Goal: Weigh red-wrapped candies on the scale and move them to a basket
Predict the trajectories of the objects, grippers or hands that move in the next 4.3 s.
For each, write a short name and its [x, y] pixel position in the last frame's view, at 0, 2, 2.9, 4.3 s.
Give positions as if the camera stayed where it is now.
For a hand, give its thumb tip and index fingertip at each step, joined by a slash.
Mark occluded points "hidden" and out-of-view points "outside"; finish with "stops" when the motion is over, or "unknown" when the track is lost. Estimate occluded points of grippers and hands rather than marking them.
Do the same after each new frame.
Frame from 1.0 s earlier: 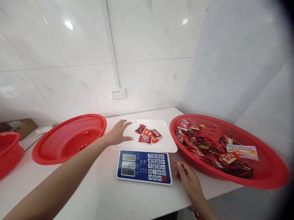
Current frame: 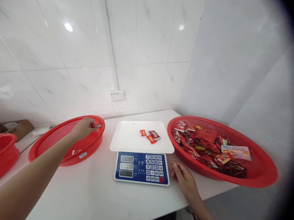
bunch of dark red candies with white lettering: [96, 125] hidden [89, 142] [89, 142]
right hand: [173, 164]/[169, 164] [179, 165]/[173, 163] [193, 152]/[187, 150] [165, 126]/[159, 125]

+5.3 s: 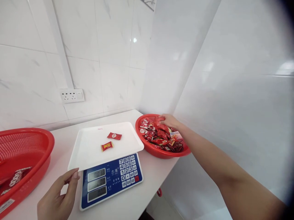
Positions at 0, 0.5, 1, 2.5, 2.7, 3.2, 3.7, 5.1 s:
flat plain red packets: [160, 122] [107, 140] stops
red packet with white dots: hidden hidden hidden [132, 139] [130, 139] [120, 153] [127, 143] hidden
red packet with black characters on white: hidden hidden hidden hidden hidden [115, 145] [115, 151] [115, 151]
dark maroon snack packet: hidden hidden hidden [128, 126] [127, 124] [117, 135] [126, 125] hidden
right hand: [159, 123]/[157, 119] [153, 135]/[150, 131] [152, 135]/[148, 130] [126, 129]/[128, 129] [125, 127]/[126, 126] [115, 141]/[115, 141] [124, 130]/[124, 130] unknown

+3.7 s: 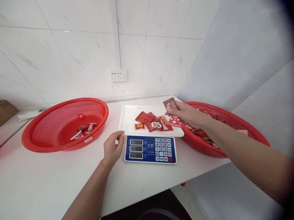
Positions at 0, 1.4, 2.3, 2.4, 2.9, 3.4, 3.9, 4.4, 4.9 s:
red packet with white dots: [175, 121] hidden hidden hidden hidden [206, 130] stops
dark maroon snack packet: [170, 105] hidden hidden hidden hidden [179, 107] [172, 113] [158, 122] [158, 122]
small red sachet with round white logo: hidden hidden hidden hidden hidden [171, 111] [166, 127] stops

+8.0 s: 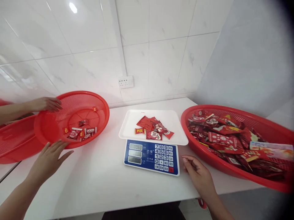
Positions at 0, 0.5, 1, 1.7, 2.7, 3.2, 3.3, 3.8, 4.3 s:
red perforated plastic basket: [18, 141] [31, 140] [41, 140] [84, 123] stops
flat plain red packets: [145, 123] [145, 123] [145, 123] [145, 123] [115, 107] [96, 129] stops
dark maroon snack packet: [159, 127] [159, 127] [159, 127] [159, 127] [159, 127] [159, 127] [159, 127] [159, 127] [154, 133]

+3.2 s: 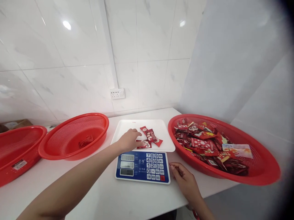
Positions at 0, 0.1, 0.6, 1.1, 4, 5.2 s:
dark maroon snack packet: [151, 136] [151, 136] [151, 136] [148, 141] hidden hidden
left hand: [145, 143]/[142, 138] [148, 146]/[144, 142] [110, 123]/[109, 119] [148, 143]/[150, 140] [108, 152]/[111, 148] [105, 149]/[108, 146]
right hand: [171, 166]/[168, 166] [172, 166]/[169, 167] [172, 166]/[168, 167] [173, 166]/[170, 167] [178, 135]/[177, 136] [140, 120]/[142, 121]

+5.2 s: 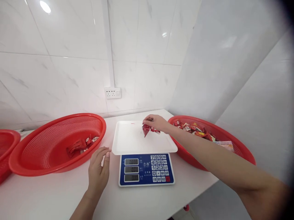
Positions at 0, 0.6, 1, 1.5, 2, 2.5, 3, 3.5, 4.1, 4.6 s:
dark red candy with white emblem: [146, 129] [135, 135] stops
square cream sachet with brown border: [151, 121] [150, 126] [151, 129] [151, 128] [153, 129] stops
puffy red and white candy: [155, 130] [159, 130] [160, 131] [151, 134] [147, 143] stops
right hand: [144, 121]/[145, 123] [150, 124]/[149, 122] [150, 126]/[149, 123] [147, 126]/[145, 121] [147, 134]/[142, 132] [141, 140]/[135, 136] unknown

